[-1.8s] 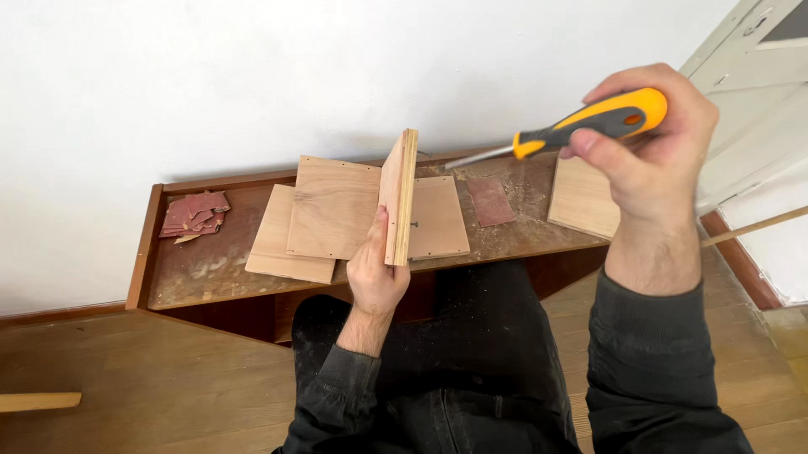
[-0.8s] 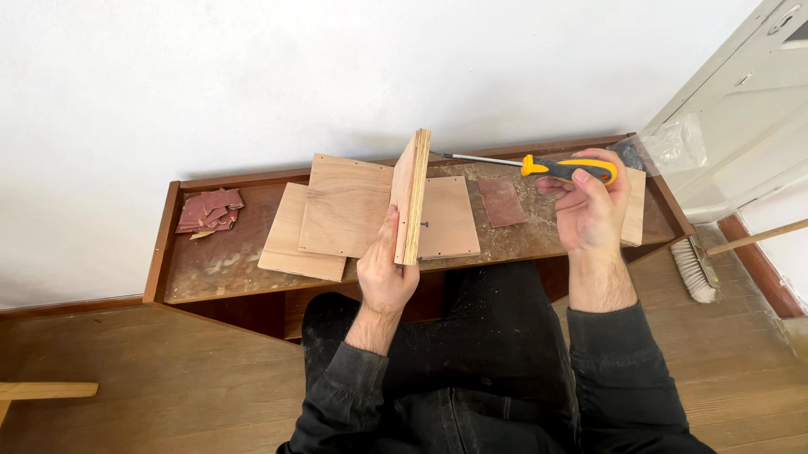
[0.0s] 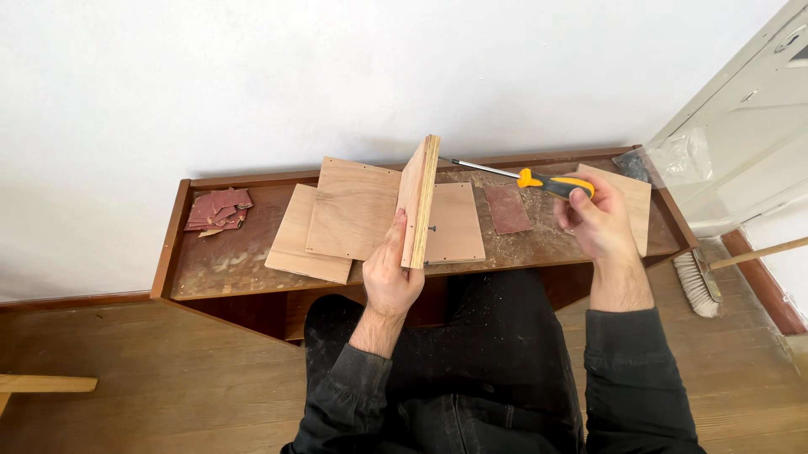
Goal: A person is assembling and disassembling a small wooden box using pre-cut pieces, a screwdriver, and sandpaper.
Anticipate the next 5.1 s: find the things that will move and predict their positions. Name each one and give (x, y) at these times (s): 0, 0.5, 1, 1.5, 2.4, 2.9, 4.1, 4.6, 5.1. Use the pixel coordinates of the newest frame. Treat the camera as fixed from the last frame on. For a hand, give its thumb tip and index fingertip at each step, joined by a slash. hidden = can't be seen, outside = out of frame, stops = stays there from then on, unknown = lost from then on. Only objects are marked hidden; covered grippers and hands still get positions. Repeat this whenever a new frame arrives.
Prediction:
right hand: (572, 192)/(563, 176) (573, 189)/(565, 178) (570, 184)/(567, 183) (562, 187)/(556, 182) (556, 202)/(567, 175) (559, 199)/(569, 174) (560, 187)/(555, 179) (563, 192)/(568, 176) (570, 177)/(558, 177)

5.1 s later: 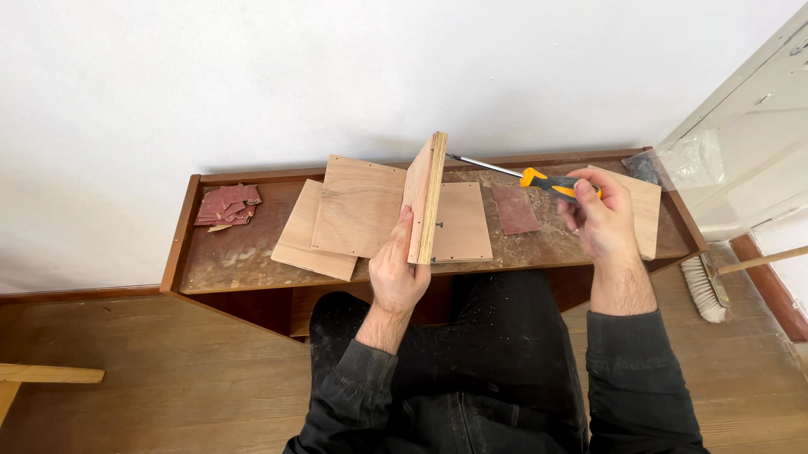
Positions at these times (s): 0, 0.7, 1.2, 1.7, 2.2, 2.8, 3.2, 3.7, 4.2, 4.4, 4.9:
yellow and black screwdriver: (535, 179) (535, 184) (561, 181) (630, 194) (548, 220) (543, 216) stops
L-shaped plywood box assembly: (400, 207) (402, 207) (403, 208) (403, 207) (399, 205) (366, 199) (361, 197) (347, 202) (347, 207) (344, 209) (358, 211)
plywood panel with drilled holes: (461, 222) (461, 222) (461, 222) (461, 222) (461, 222) (461, 222) (461, 222) (453, 223) (444, 235) (447, 235) (530, 215)
left hand: (418, 242)/(410, 215) (419, 242)/(412, 214) (421, 242)/(414, 215) (419, 241)/(412, 214) (413, 243)/(407, 214) (390, 236)/(392, 208) (386, 236)/(389, 206) (375, 241)/(382, 211) (375, 244)/(381, 214) (372, 248)/(380, 219) (395, 249)/(407, 217)
right hand: (580, 178)/(567, 178) (571, 166)/(560, 196) (606, 168)/(603, 188) (659, 206)/(661, 202) (558, 243)/(576, 233) (543, 245)/(563, 228) (464, 258)/(483, 226) (453, 250)/(457, 178) (457, 281)/(454, 211) (483, 299)/(458, 247) (559, 254)/(556, 235)

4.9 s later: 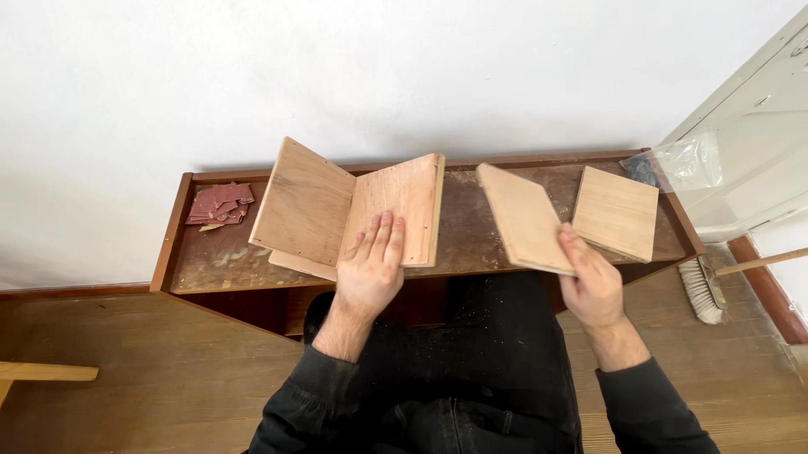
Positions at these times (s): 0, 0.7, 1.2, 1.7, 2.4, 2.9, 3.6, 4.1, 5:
L-shaped plywood box assembly: (352, 212) (387, 209) (390, 211) (393, 212) stops
plywood panel with drilled holes: (526, 219) (568, 213) (550, 216) (556, 195) (538, 201) (516, 225) (528, 198) (527, 203) (563, 204)
left hand: (390, 251)/(402, 218) (437, 244)/(443, 219) (441, 247)/(448, 223) (440, 252)/(451, 227) (502, 223)/(508, 225) (496, 243)/(492, 232) (399, 246)/(366, 218) (383, 242)/(370, 227) (385, 228)/(371, 207)
right hand: (556, 257)/(553, 237) (586, 251)/(595, 232) (585, 252)/(582, 235) (575, 239)/(584, 216) (577, 248)/(593, 220) (556, 232)/(547, 212) (563, 192)/(559, 180) (560, 196)/(557, 186) (590, 207)/(570, 194)

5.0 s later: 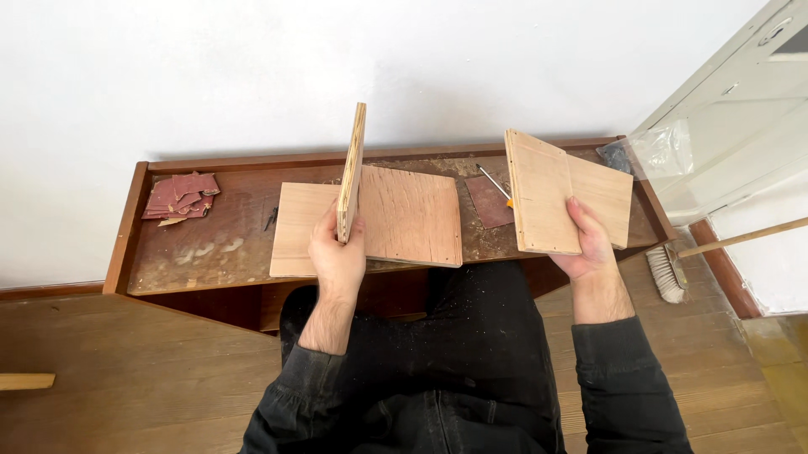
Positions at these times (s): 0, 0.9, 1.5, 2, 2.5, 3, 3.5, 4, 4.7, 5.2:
L-shaped plywood box assembly: (376, 202) (374, 197) (378, 199) (383, 199) (391, 200) stops
plywood panel with drilled holes: (543, 194) (560, 190) (538, 202) (528, 207) stops
left hand: (361, 219)/(346, 198) (350, 214)/(333, 202) (362, 223)/(345, 210) (361, 240)/(338, 218) (368, 248)/(340, 220) (372, 253)/(338, 219) (375, 255)/(339, 218) stops
right hand: (567, 196)/(547, 182) (590, 194)/(573, 174) (569, 209)/(556, 197) (560, 211)/(543, 202) (559, 207)/(542, 199) (558, 208)/(542, 198) (560, 206)/(544, 194) (561, 205)/(545, 192) (561, 204)/(547, 190) (562, 202)/(552, 188)

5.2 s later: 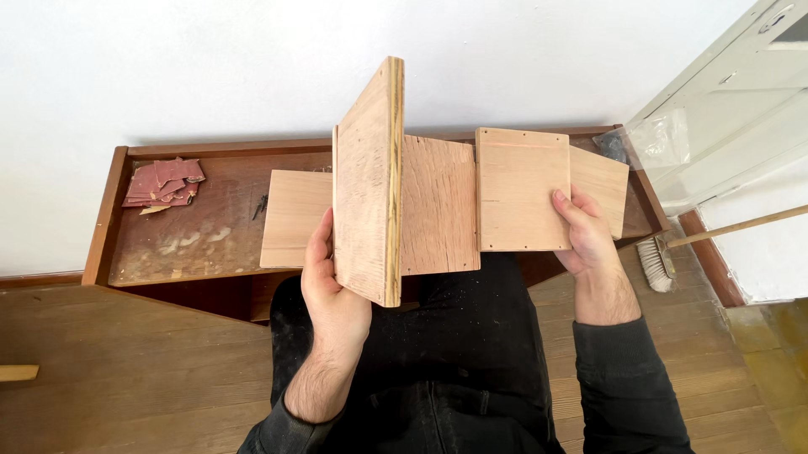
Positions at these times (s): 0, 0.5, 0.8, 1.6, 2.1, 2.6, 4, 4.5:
L-shaped plywood box assembly: (385, 194) (379, 194) (368, 196) (351, 203) (383, 202) stops
plywood panel with drilled holes: (524, 190) (547, 174) (559, 197) (470, 219) (512, 202) (527, 207) (529, 211) (525, 204)
left hand: (368, 252)/(326, 211) (360, 248)/(326, 211) (355, 243)/(328, 216) (353, 246)/(326, 224) (361, 253)/(338, 229) (362, 253)/(335, 225) stops
right hand: (556, 192)/(546, 177) (568, 188)/(565, 170) (569, 201)/(599, 206) (508, 212)/(520, 172) (541, 186)/(533, 182) (555, 190)/(547, 184) (556, 191)/(551, 187) (553, 182)/(557, 156)

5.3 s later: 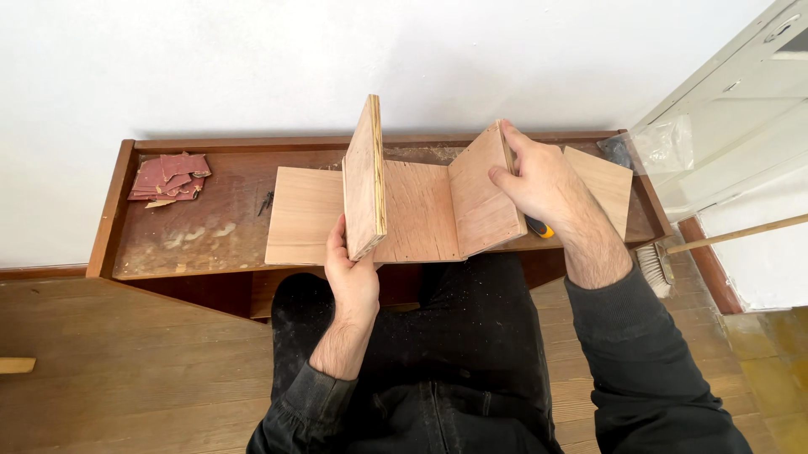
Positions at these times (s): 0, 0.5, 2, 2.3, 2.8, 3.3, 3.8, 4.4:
L-shaped plywood box assembly: (388, 199) (382, 199) (362, 203) (362, 203) (350, 200) (345, 196) (412, 207) (438, 225)
plywood panel with drilled holes: (485, 192) (473, 188) (460, 163) (460, 156) (447, 147) (434, 128) (452, 110) (418, 150)
left hand: (369, 237)/(339, 218) (362, 233)/(335, 212) (475, 223)/(468, 162) (477, 218)/(447, 161) (449, 170)/(431, 158) (424, 149)/(409, 141) (434, 143)/(418, 116) (393, 181)/(383, 154)
right hand: (493, 177)/(505, 127) (482, 148)/(484, 119) (472, 248)/(472, 259) (441, 257)/(447, 249) (440, 228)/(443, 238) (439, 205)/(462, 211) (484, 193)/(516, 189) (480, 207)/(507, 206)

